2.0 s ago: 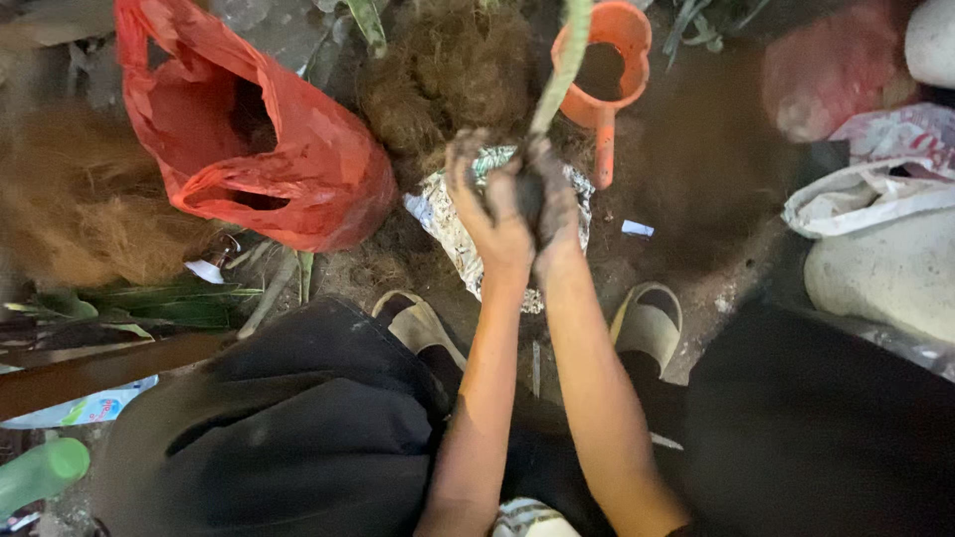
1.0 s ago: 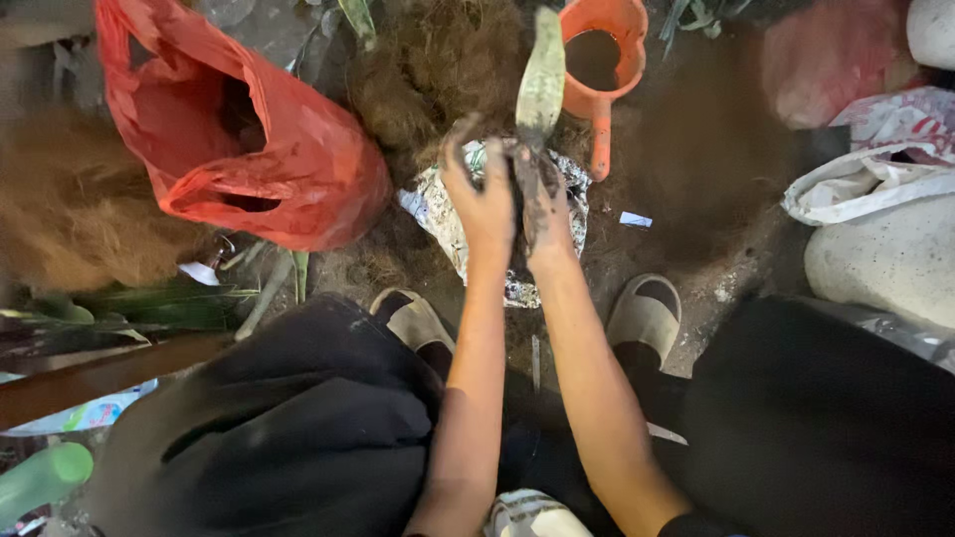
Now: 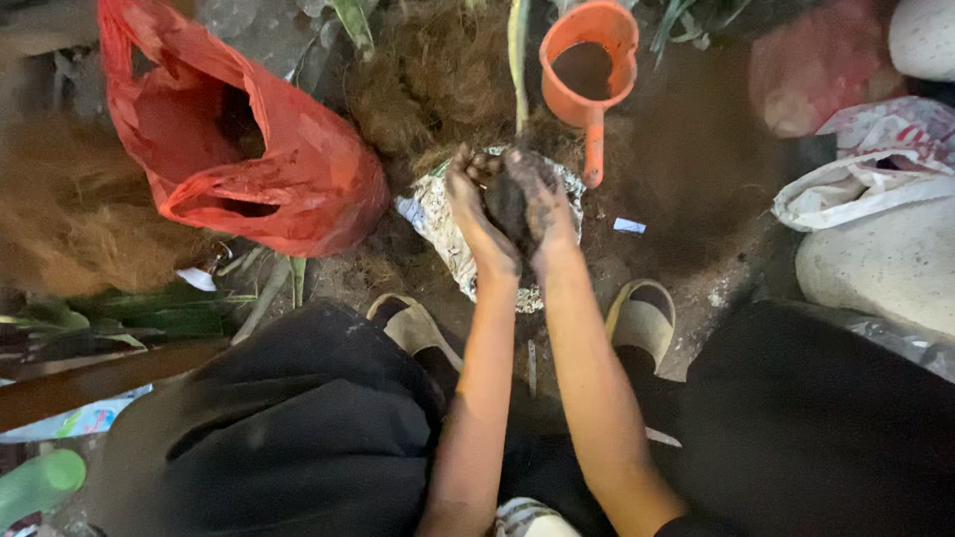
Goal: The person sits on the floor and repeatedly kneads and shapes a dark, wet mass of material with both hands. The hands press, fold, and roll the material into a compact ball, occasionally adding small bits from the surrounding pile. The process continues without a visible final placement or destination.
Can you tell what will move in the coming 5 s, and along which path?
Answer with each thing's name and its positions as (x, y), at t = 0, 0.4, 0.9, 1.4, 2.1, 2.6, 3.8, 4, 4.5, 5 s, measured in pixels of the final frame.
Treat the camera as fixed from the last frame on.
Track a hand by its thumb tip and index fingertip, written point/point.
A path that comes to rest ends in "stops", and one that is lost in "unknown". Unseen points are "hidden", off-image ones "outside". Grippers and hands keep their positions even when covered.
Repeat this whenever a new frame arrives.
dark soil ball with snake plant leaf: (509, 201) (511, 194) (511, 191) (525, 185) (523, 172) (525, 182) (521, 195) (519, 193) (510, 190) (508, 193)
left hand: (452, 179)/(472, 152) (473, 149)/(458, 139) (500, 166)/(483, 145) (543, 172)/(522, 151) (541, 156)/(529, 136) (487, 129)/(462, 125) (514, 155)/(533, 155) (504, 152)/(525, 150) (492, 152)/(512, 149) (494, 157)/(511, 155)
right hand: (518, 171)/(513, 170) (508, 172)/(498, 170) (527, 166)/(512, 161) (546, 163)/(529, 158) (547, 161)/(531, 157) (544, 162)/(556, 146) (520, 280)/(532, 255) (518, 285)/(532, 267) (553, 216)/(567, 200) (544, 229)/(545, 217)

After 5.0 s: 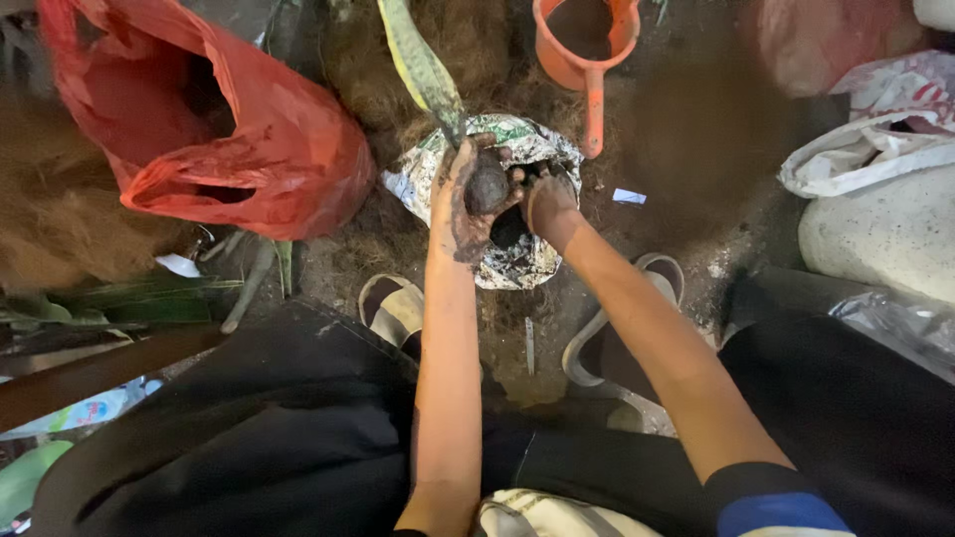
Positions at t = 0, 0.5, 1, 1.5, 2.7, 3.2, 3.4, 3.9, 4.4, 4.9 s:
dark soil ball with snake plant leaf: (483, 182) (484, 182) (489, 182) (489, 180) (501, 178) (516, 178) (519, 180) (538, 177) (526, 186) (529, 182)
left hand: (466, 144)/(485, 139) (466, 144)/(487, 142) (474, 142)/(494, 145) (471, 141)/(493, 142) (465, 144)/(495, 142) (493, 166)/(501, 144) (498, 180)/(502, 144) (478, 153)/(481, 107) (503, 153)/(491, 113) (516, 168)/(498, 120)
right hand: (532, 209)/(533, 196) (530, 207)/(538, 204) (537, 208)/(531, 178) (532, 202)/(537, 178) (547, 151)/(545, 168) (536, 153)/(529, 140) (542, 151)/(521, 153) (583, 128)/(542, 122) (556, 139)/(525, 139) (532, 155)/(519, 139)

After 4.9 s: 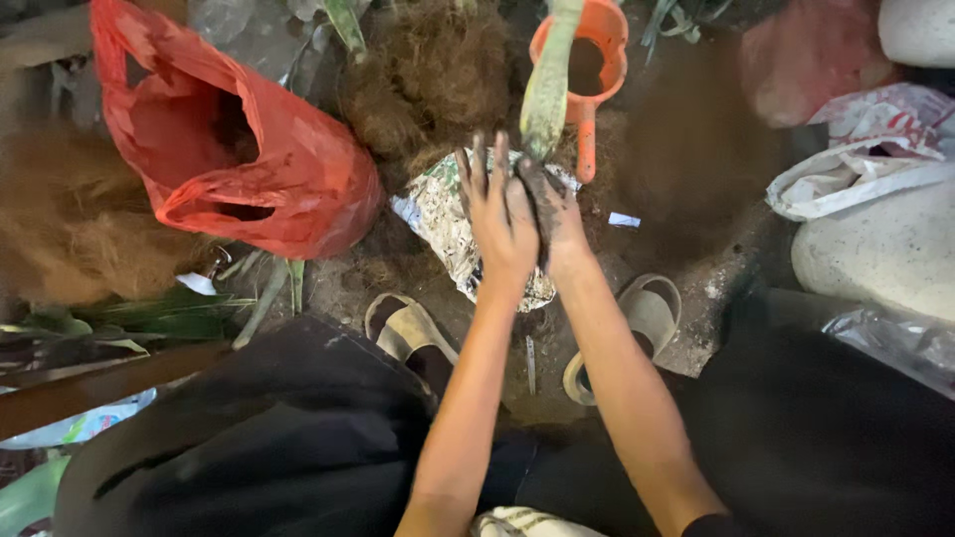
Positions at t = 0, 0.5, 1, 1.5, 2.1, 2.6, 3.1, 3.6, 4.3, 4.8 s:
dark soil ball with snake plant leaf: (528, 194) (532, 192) (530, 194) (532, 191) (510, 201) (503, 203) (511, 200) (504, 209) (480, 202) (488, 202)
left hand: (516, 179)/(499, 137) (513, 189)/(523, 146) (525, 195)/(470, 157) (495, 163)/(496, 140) (471, 173)/(470, 154) (465, 171)/(453, 144) (504, 174)/(487, 143) (470, 177)/(459, 159) (461, 169)/(456, 161) (466, 170)/(467, 163)
right hand: (531, 170)/(519, 157) (544, 163)/(527, 151) (553, 157)/(530, 165) (552, 153)/(531, 152) (523, 165)/(505, 166) (513, 167)/(497, 172) (514, 172)/(500, 172) (506, 181)/(496, 183) (540, 246)/(537, 222) (557, 212)/(551, 190)

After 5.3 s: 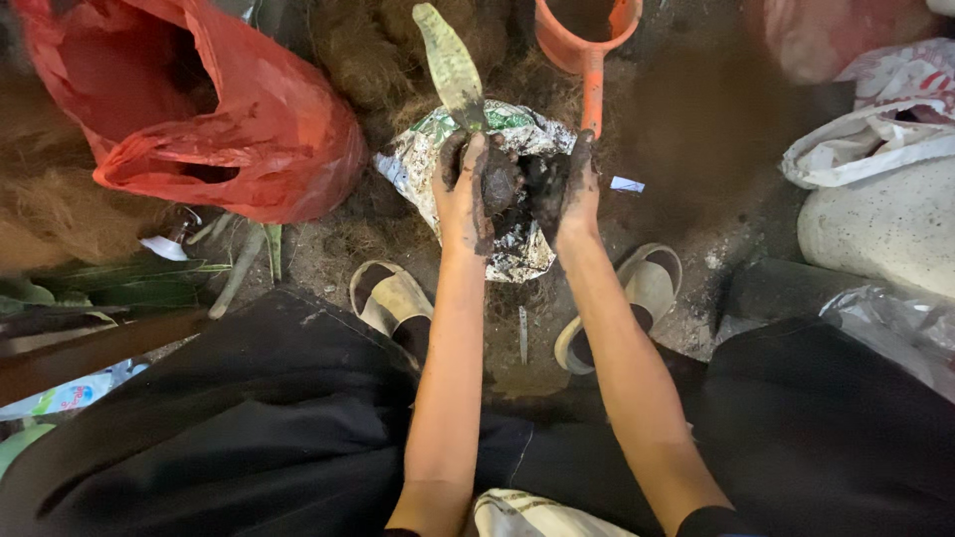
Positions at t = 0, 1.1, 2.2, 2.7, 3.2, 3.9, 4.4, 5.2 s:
dark soil ball with snake plant leaf: (497, 176) (505, 172) (528, 184) (519, 173) (497, 198) (501, 174) (522, 172) (527, 179)
left hand: (476, 136)/(478, 133) (462, 165)/(459, 131) (477, 141)/(480, 123) (497, 165)/(494, 127) (449, 158)/(449, 121) (468, 147)/(483, 130) (513, 167)/(500, 129) (503, 145)/(501, 113)
right hand: (588, 145)/(556, 153) (526, 152)/(534, 123) (566, 147)/(544, 141) (542, 150)/(520, 131) (519, 156)/(496, 145) (521, 143)/(512, 142) (544, 144)/(524, 133) (555, 151)/(530, 138)

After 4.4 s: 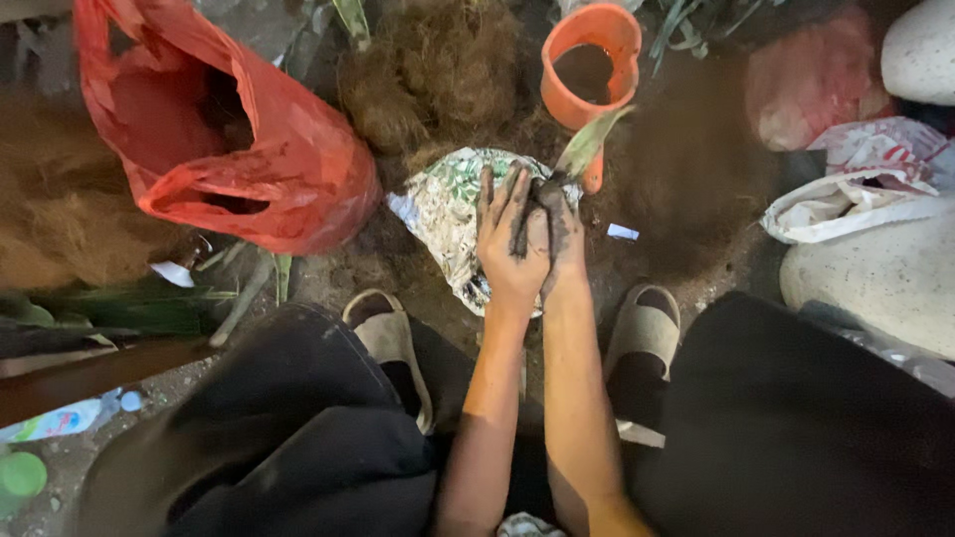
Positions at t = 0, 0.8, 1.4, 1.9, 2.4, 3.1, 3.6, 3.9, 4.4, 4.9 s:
dark soil ball with snake plant leaf: (540, 213) (544, 220) (546, 222) (554, 221) (557, 227) (554, 226) (523, 220) (511, 214) (502, 212) (503, 213)
left hand: (535, 209)/(525, 174) (527, 189)/(525, 160) (538, 200)/(540, 175) (545, 207)/(553, 182) (557, 215)/(555, 194) (549, 209)/(553, 179) (503, 184)/(505, 196) (486, 180)/(497, 178) (474, 178)/(485, 181) (471, 183)/(489, 182)
right hand: (560, 189)/(540, 178) (569, 195)/(545, 182) (567, 198)/(541, 189) (567, 200)/(553, 186) (567, 188)/(548, 180) (556, 197)/(537, 191) (580, 196)/(569, 187) (521, 246)/(534, 209) (511, 249)/(525, 228) (510, 253)/(533, 231)

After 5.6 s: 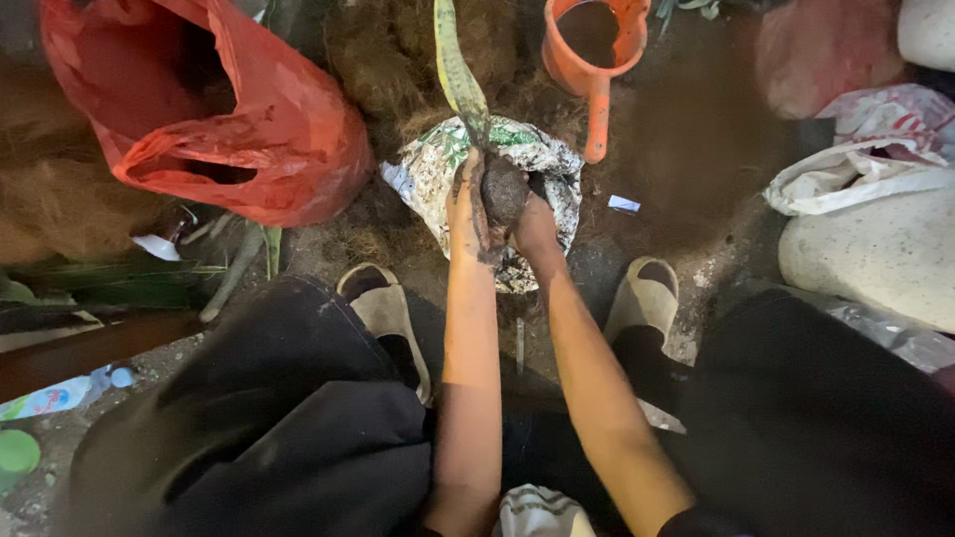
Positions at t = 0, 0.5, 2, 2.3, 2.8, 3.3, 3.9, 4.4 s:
right hand: (515, 216)/(520, 199) (517, 214)/(522, 180) (514, 250)/(514, 237) (498, 260)/(500, 245) (531, 237)/(536, 201) (592, 159)/(571, 160) (589, 150)/(574, 165) (553, 189)/(536, 162)

